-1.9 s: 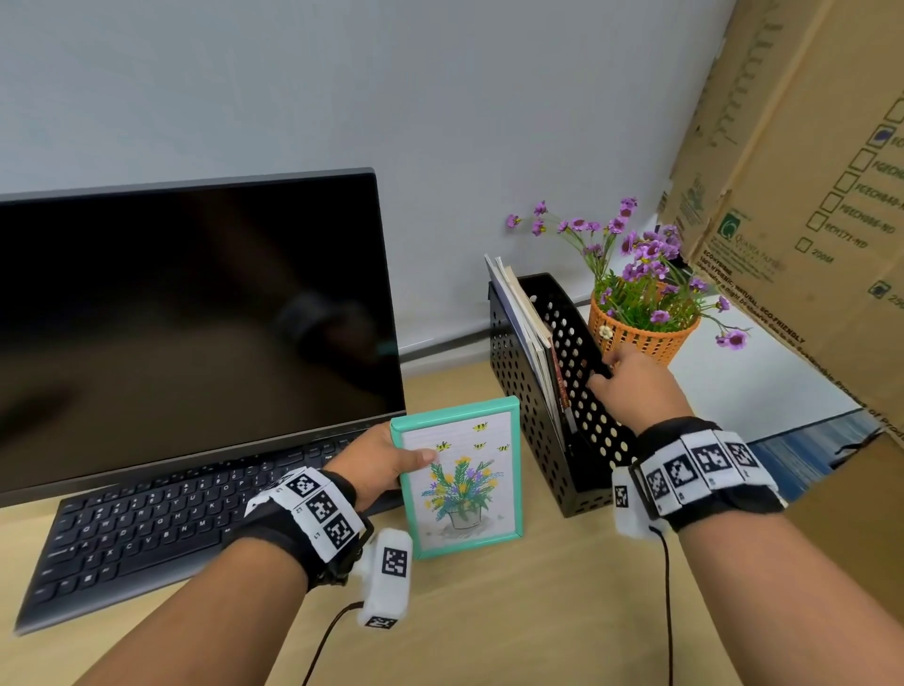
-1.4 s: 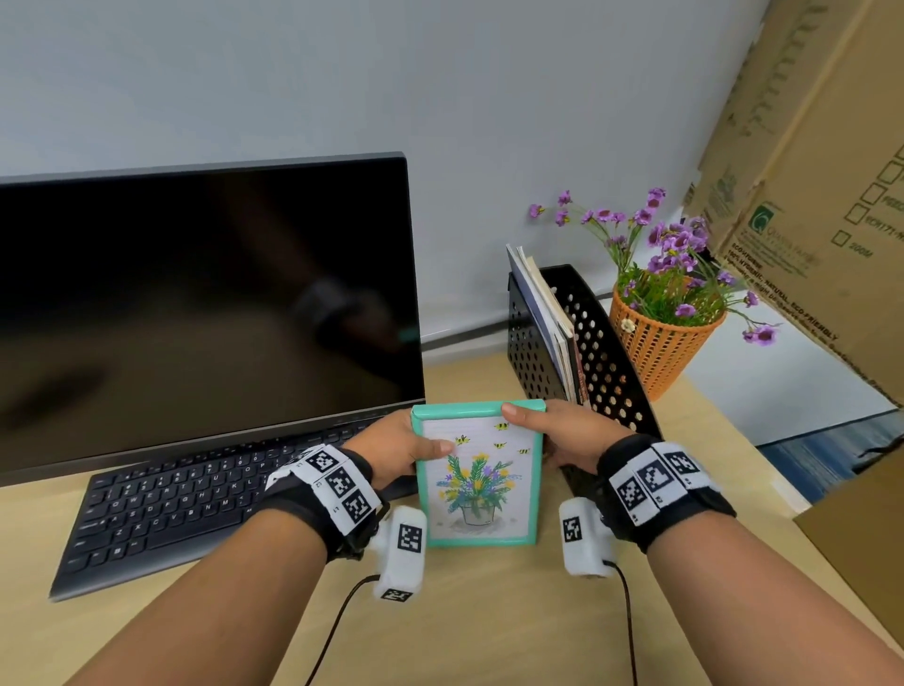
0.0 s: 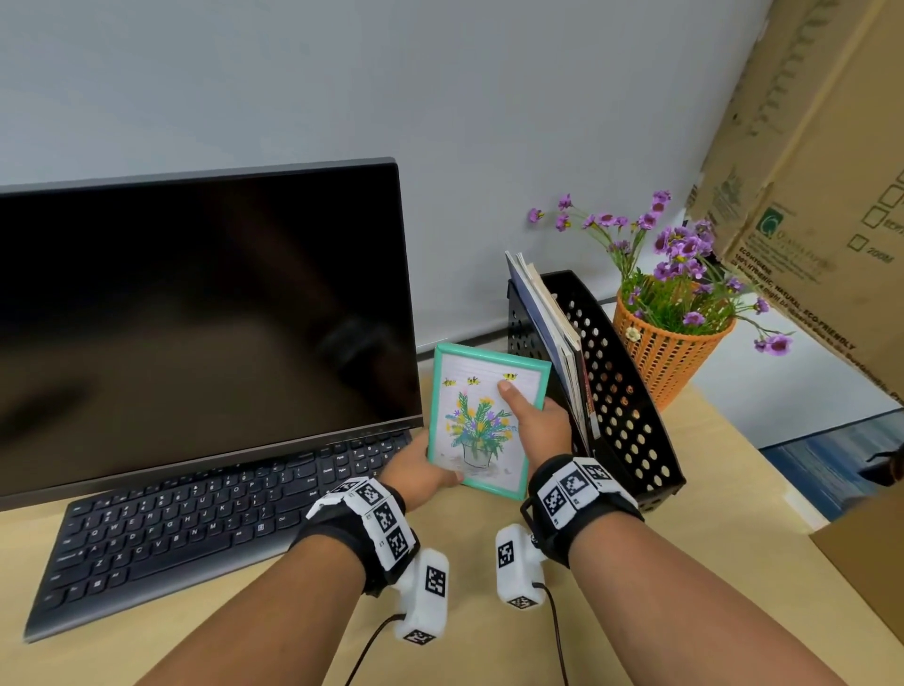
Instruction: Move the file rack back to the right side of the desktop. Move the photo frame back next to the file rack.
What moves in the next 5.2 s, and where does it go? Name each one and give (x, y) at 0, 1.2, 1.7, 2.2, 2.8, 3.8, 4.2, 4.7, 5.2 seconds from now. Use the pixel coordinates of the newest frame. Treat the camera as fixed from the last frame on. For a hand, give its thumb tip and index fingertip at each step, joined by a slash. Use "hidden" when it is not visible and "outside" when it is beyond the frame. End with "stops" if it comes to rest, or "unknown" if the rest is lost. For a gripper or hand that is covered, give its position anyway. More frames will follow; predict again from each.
white pencil case box with stationery: hidden outside outside outside outside outside (8, 524) (9, 524) (6, 533)
left hand: (466, 486)/(456, 439) (384, 531)/(368, 558) (158, 642)/(194, 621) outside outside outside outside/(9, 563) outside/(0, 553) outside
right hand: (496, 386)/(501, 397) (415, 515)/(429, 559) (262, 639)/(265, 654) outside outside/(39, 646) outside/(40, 636) outside/(39, 639) outside/(59, 655) outside

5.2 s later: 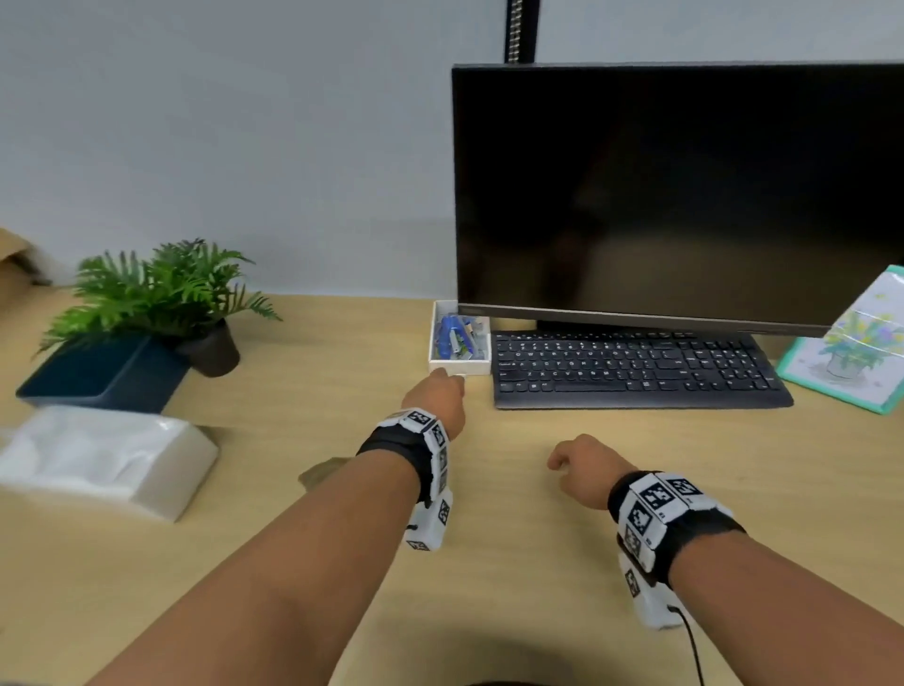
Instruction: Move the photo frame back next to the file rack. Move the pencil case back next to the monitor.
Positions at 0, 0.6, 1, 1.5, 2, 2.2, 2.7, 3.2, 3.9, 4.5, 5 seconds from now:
green fern in black pot: (177, 304) (177, 304) (171, 301) (222, 298) (363, 287) stops
black keyboard: (638, 369) (638, 369) (638, 369) (638, 369) (638, 369) (638, 369) (638, 369) (638, 369) (621, 376) (629, 403) (647, 439)
olive green cloth: (325, 474) (346, 512) (358, 489) (435, 481) (450, 485) (463, 488) (464, 489) (486, 508) stops
left hand: (446, 402)/(455, 389) (250, 377)/(240, 351) (217, 374)/(208, 347) (252, 349)/(249, 342) (383, 341)/(387, 335) (389, 339)/(394, 332) (382, 335)/(390, 327) (389, 341)/(399, 321) (502, 390)/(490, 384) (501, 426)/(492, 416) (508, 461)/(502, 452)
right hand: (571, 472)/(551, 466) (335, 544)/(305, 489) (344, 524)/(348, 505) (438, 494)/(436, 492) (456, 499)/(438, 465) (467, 506)/(448, 466) (462, 510)/(451, 471) (513, 468)/(512, 442) (779, 402)/(785, 410) (811, 451)/(820, 440) (844, 501)/(837, 495)

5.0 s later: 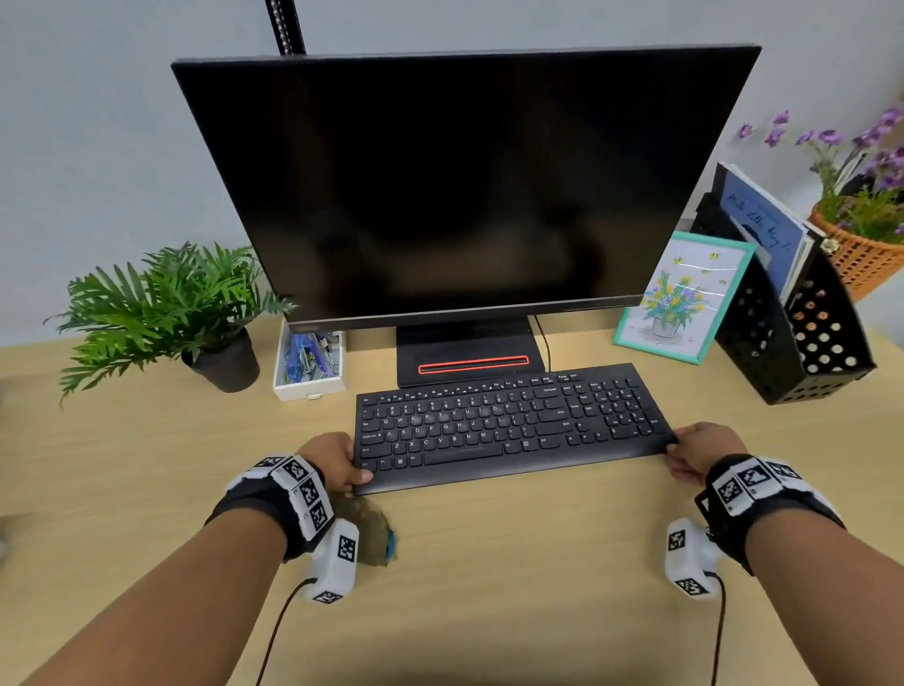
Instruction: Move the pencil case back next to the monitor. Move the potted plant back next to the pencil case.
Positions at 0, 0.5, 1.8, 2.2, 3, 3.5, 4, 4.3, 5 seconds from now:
olive green cloth: (364, 529) (364, 529) (514, 563) (529, 566) (591, 557) (624, 529) (644, 533) (633, 524) (563, 416)
left hand: (368, 480)/(357, 473) (351, 467)/(335, 452) (328, 514)/(323, 458) (330, 513)/(321, 455) (333, 509)/(314, 469) (337, 504)/(314, 473) (337, 505)/(314, 474) (337, 505)/(315, 475) (287, 505)/(280, 440)
right hand: (674, 450)/(666, 447) (563, 429)/(547, 424) (521, 575)/(496, 559) (534, 552)/(522, 537) (568, 581)/(576, 562) (623, 560)/(608, 534) (671, 527)/(678, 479) (575, 546)/(628, 516) (553, 436)/(546, 415)

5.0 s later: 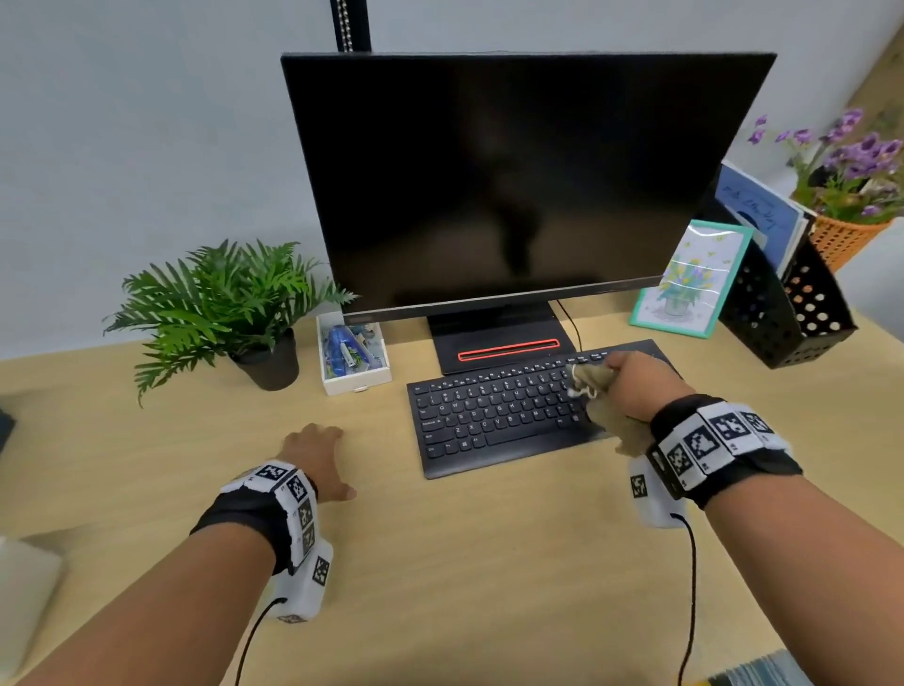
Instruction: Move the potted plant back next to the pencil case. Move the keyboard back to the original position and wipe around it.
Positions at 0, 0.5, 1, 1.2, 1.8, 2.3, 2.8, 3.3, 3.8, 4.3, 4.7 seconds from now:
olive green cloth: (600, 389) (551, 325) (438, 345) (471, 330) (528, 329) (437, 345) (477, 335) (410, 352) (406, 347) (402, 346) (376, 421)
left hand: (357, 490)/(337, 431) (339, 494)/(319, 425) (341, 497)/(321, 429) (339, 491)/(316, 433) (342, 493)/(319, 433) (343, 494)/(319, 433) (342, 494)/(318, 433) (342, 491)/(318, 431) (343, 493)/(318, 432) stops
right hand: (612, 399)/(600, 383) (553, 323)/(557, 318) (432, 342)/(436, 347) (477, 329)/(477, 324) (530, 324)/(537, 335) (443, 350)/(436, 345) (467, 339)/(487, 345) (422, 348)/(423, 347) (407, 342)/(414, 344) (403, 356)/(414, 361) (364, 406)/(371, 402)

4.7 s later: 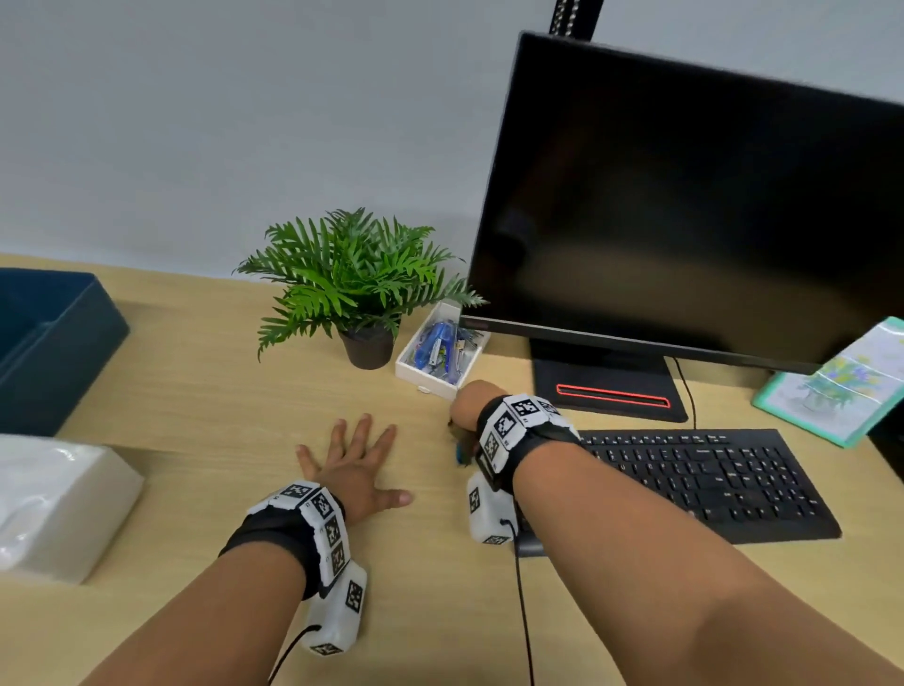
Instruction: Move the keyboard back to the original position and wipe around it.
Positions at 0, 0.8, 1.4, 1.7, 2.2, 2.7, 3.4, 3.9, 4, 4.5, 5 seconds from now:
black keyboard: (667, 487) (650, 498) (669, 491) stops
olive green cloth: (460, 436) (678, 429) (502, 418) (551, 381) (521, 386) (509, 401) (580, 388) (499, 404) (507, 382) (438, 448) (424, 452)
left hand: (411, 498)/(392, 427) (394, 493)/(382, 439) (396, 492)/(384, 436) (395, 492)/(385, 436) (395, 493)/(385, 435) (393, 493)/(385, 435) (393, 495)/(384, 436) (394, 495)/(384, 435) (395, 495)/(387, 435) (396, 491)/(386, 431) (363, 455)/(375, 451)
right hand: (455, 417)/(458, 412) (694, 414)/(694, 417) (505, 393)/(507, 401) (568, 357)/(570, 360) (528, 377)/(529, 373) (514, 384)/(515, 383) (581, 369)/(599, 379) (500, 386)/(504, 386) (505, 372)/(513, 381) (441, 433)/(451, 434) (443, 469)/(426, 456)

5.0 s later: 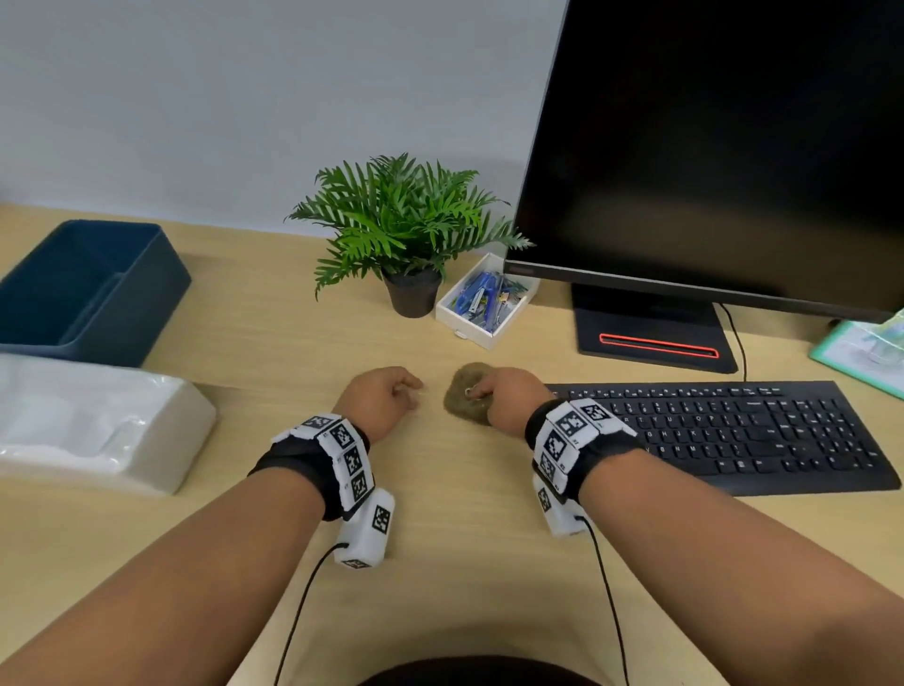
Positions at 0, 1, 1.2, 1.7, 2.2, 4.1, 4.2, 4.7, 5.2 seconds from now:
white pencil case box with stationery: (487, 301) (503, 298) stops
black keyboard: (718, 437) (718, 437) (718, 437) (718, 437) (718, 437) (718, 437) (718, 437) (722, 435) (759, 453)
olive green cloth: (469, 392) (488, 443) (493, 468) (492, 362) (448, 438) (563, 536) (579, 529) (740, 539) (678, 645)
left hand: (410, 394)/(422, 391) (486, 321)/(481, 315) (476, 329)/(491, 324) (383, 403)/(405, 345) (362, 443)/(374, 369) (459, 424)/(443, 411) (529, 456)/(501, 408) (569, 468)/(535, 417) (545, 498)/(534, 430)
right hand: (487, 408)/(470, 396) (514, 467)/(481, 455) (522, 487)/(491, 480) (513, 371)/(493, 359) (477, 456)/(447, 451) (577, 575)/(551, 524) (593, 561)/(571, 516) (754, 572)/(725, 525) outside/(651, 642)

